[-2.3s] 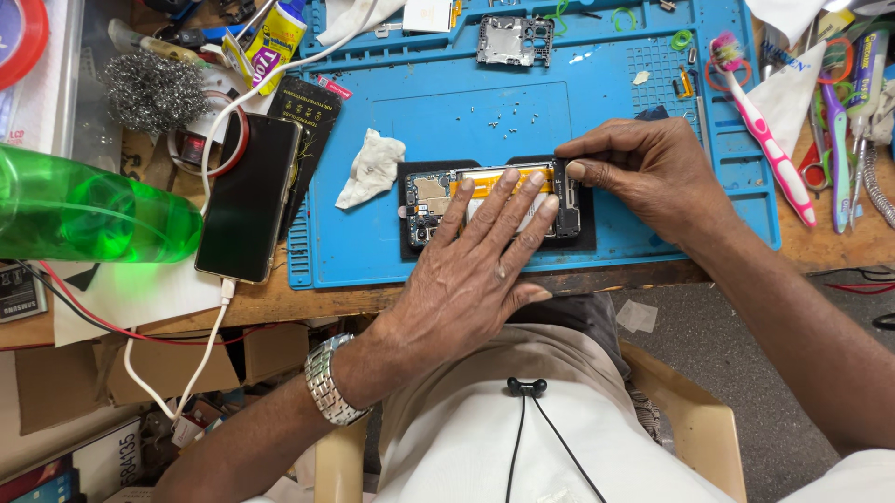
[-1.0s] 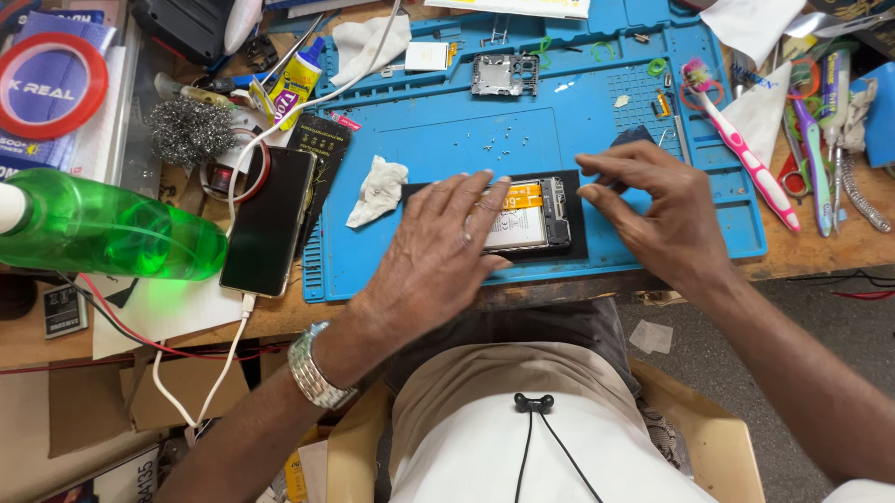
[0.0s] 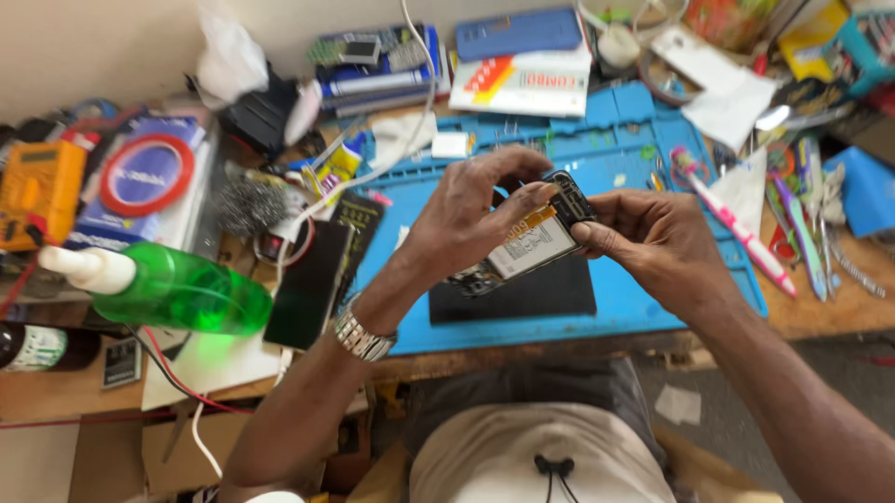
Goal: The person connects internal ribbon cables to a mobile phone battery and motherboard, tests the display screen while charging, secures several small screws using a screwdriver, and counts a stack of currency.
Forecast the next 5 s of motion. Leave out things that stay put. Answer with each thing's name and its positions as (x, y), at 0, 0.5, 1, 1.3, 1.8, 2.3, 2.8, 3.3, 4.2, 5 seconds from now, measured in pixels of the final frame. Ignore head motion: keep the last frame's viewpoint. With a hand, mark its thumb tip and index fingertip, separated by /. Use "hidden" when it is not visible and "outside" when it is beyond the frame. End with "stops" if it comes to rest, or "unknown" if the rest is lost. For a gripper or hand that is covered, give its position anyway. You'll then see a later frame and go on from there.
opened smartphone with Durven screen film: (517, 240) (551, 243) (540, 245) (536, 246) (537, 252) (542, 277) (525, 279) (533, 266) (498, 231) (507, 274)
left hand: (554, 199)/(549, 170) (534, 230)/(536, 214) (518, 236)/(522, 218) (515, 241)/(520, 223) (504, 242)/(517, 222) (505, 287)/(508, 265) (498, 309)/(508, 298) (469, 299)/(489, 286) (485, 279)/(476, 238) (470, 284)/(455, 245)
right hand: (577, 233)/(568, 215) (584, 234)/(582, 210) (581, 244)/(581, 221) (575, 253)/(578, 225) (579, 253)/(582, 226) (572, 293)/(579, 263) (571, 309)/(570, 292) (568, 320)/(572, 316) (534, 305)/(532, 271) (554, 301)/(548, 274)

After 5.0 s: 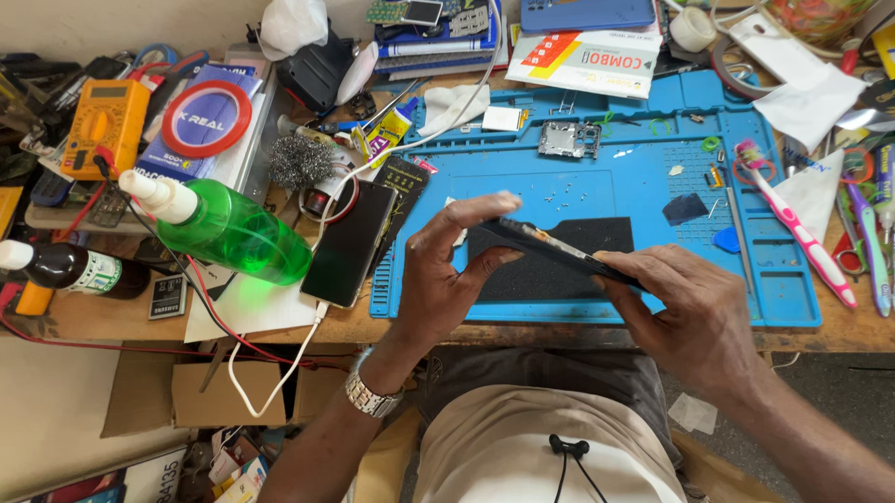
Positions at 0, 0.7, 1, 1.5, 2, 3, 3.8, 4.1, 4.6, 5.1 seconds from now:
left hand: (519, 258)/(509, 214) (497, 275)/(505, 250) (503, 290)/(511, 250) (502, 290)/(512, 248) (505, 291)/(516, 253) (513, 311)/(512, 229) (521, 315)/(516, 232) (520, 321)/(521, 238) (506, 329)/(499, 247) (526, 431)/(545, 394)
right hand: (605, 285)/(602, 255) (619, 293)/(590, 260) (595, 280)/(567, 258) (572, 277)/(537, 251) (582, 262)/(557, 246) (561, 323)/(563, 233) (579, 317)/(577, 234) (720, 284)/(740, 243) outside outside

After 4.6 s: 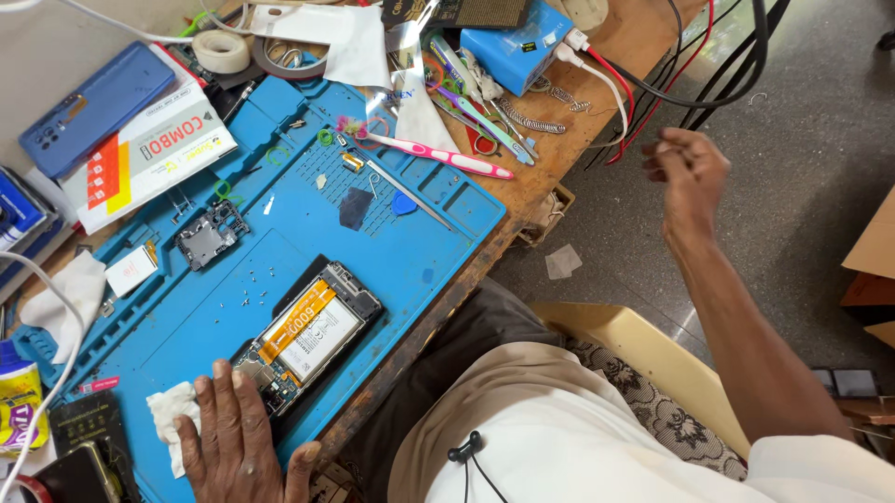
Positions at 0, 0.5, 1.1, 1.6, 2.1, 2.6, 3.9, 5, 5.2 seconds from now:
white multi-head charging cable: hidden hidden hidden (645, 373) (578, 235) (485, 213) (407, 310) (394, 279) (393, 281)
left hand: (307, 440)/(239, 381) outside/(352, 486) (495, 388)/(478, 332) (563, 395)/(582, 381) (557, 441)/(583, 432) (460, 420)/(486, 385) (297, 291)/(310, 277) (345, 381)/(319, 319) (349, 381)/(324, 318)
right hand: (666, 147)/(659, 142) (642, 193)/(646, 181) (538, 284)/(531, 299) (550, 332)/(540, 327) (600, 224)/(573, 250) (486, 210)/(463, 212) (358, 256)/(344, 244) (383, 303)/(369, 295) (380, 308)/(369, 299)

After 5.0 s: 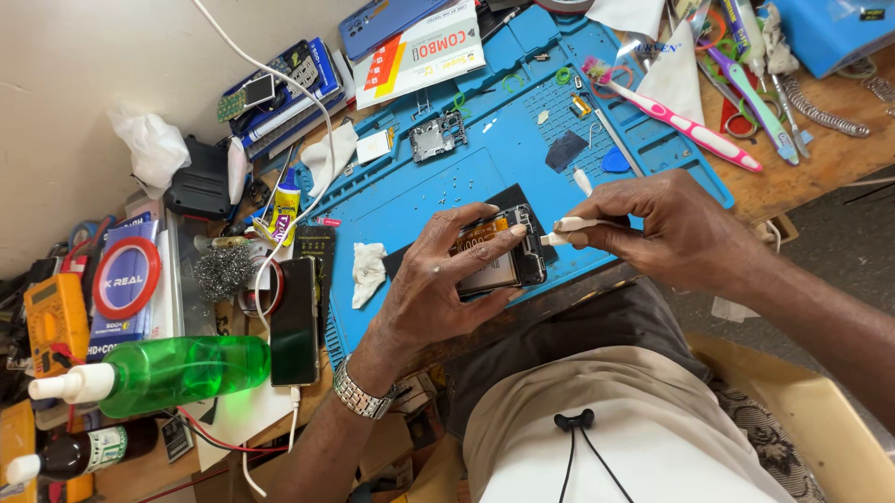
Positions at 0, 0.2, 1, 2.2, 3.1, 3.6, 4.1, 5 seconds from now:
opened smartphone with Durven screen film: (473, 257) (474, 258) (482, 258) (468, 244) (381, 77) (396, 54) (420, 23) (424, 42)
white multi-head charging cable: (594, 224) (593, 225) (581, 236) hidden (504, 275) (483, 258) (489, 248) (494, 249)
left hand: (513, 296)/(522, 231) (515, 298)/(525, 232) (517, 295)/(532, 235) (362, 301)/(374, 264) (318, 123)/(308, 78) (350, 126)/(358, 108) (411, 147)/(410, 133) (409, 155)/(411, 136)
right hand: (575, 242)/(562, 230) (572, 245)/(562, 234) (562, 245)/(561, 205) (511, 256)/(490, 233) (402, 177)/(395, 160) (400, 154)/(394, 135) (420, 130)/(416, 116) (424, 142)/(418, 120)

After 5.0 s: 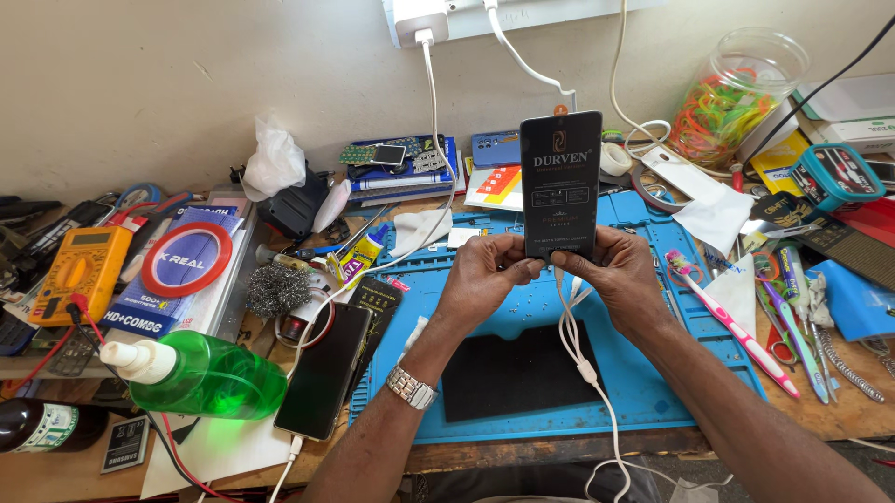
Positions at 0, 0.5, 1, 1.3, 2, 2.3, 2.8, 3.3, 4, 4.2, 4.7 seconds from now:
opened smartphone with Durven screen film: (561, 186) (542, 199) (535, 217) (534, 216) (529, 224) (530, 225) (517, 239) (512, 243) (551, 200) (549, 198) (556, 189)
white multi-head charging cable: (587, 372) (590, 380) (594, 393) (595, 392) (589, 397) (592, 400) (593, 406) (598, 407) (592, 389) (590, 384) (593, 381)
left hand: (542, 266)/(545, 252) (529, 244)/(536, 228) (515, 227)/(522, 209) (508, 222)/(519, 205) (492, 211)/(513, 211) (493, 213)/(513, 210) (498, 218)/(507, 202) (495, 213)/(505, 198) (544, 260)/(547, 242) (544, 255)/(544, 239) (544, 265)/(548, 251)
right hand: (556, 260)/(556, 242) (551, 267)/(546, 247) (549, 272)/(544, 256) (549, 272)/(544, 255) (543, 277)/(539, 263) (545, 279)/(540, 265) (538, 289)/(530, 273) (533, 295)/(523, 273) (559, 258)/(556, 242) (562, 267)/(555, 239) (563, 258)/(561, 234)

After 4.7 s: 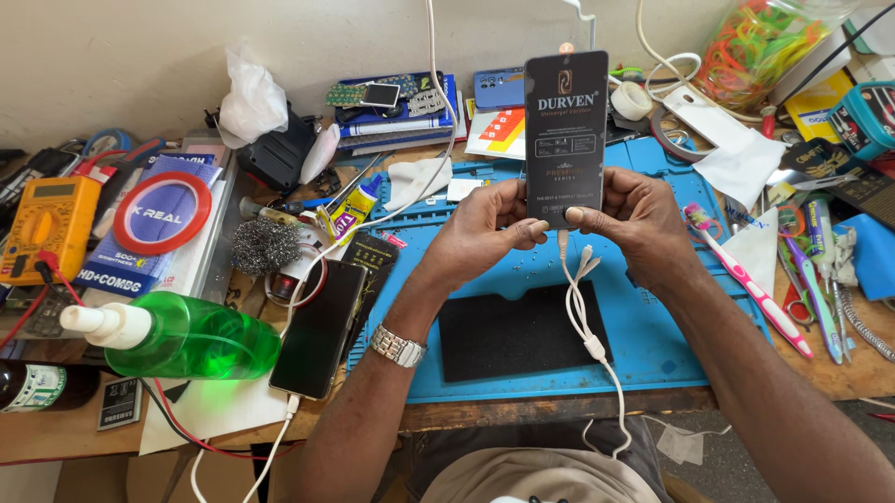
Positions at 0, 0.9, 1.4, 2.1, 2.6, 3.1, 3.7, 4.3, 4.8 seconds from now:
opened smartphone with Durven screen film: (565, 140) (560, 144) (567, 145) (544, 174) (553, 174) stops
white multi-head charging cable: (594, 347) (594, 348) (588, 351) (590, 364) stops
left hand: (549, 225)/(553, 209) (547, 212)/(554, 199) (551, 220)/(553, 203) (525, 189)/(537, 171) (515, 178)/(544, 172) stops
right hand: (569, 217)/(567, 191) (570, 222)/(568, 185) (582, 195)/(569, 188) (571, 205)/(559, 199) (579, 202)/(572, 191) stops

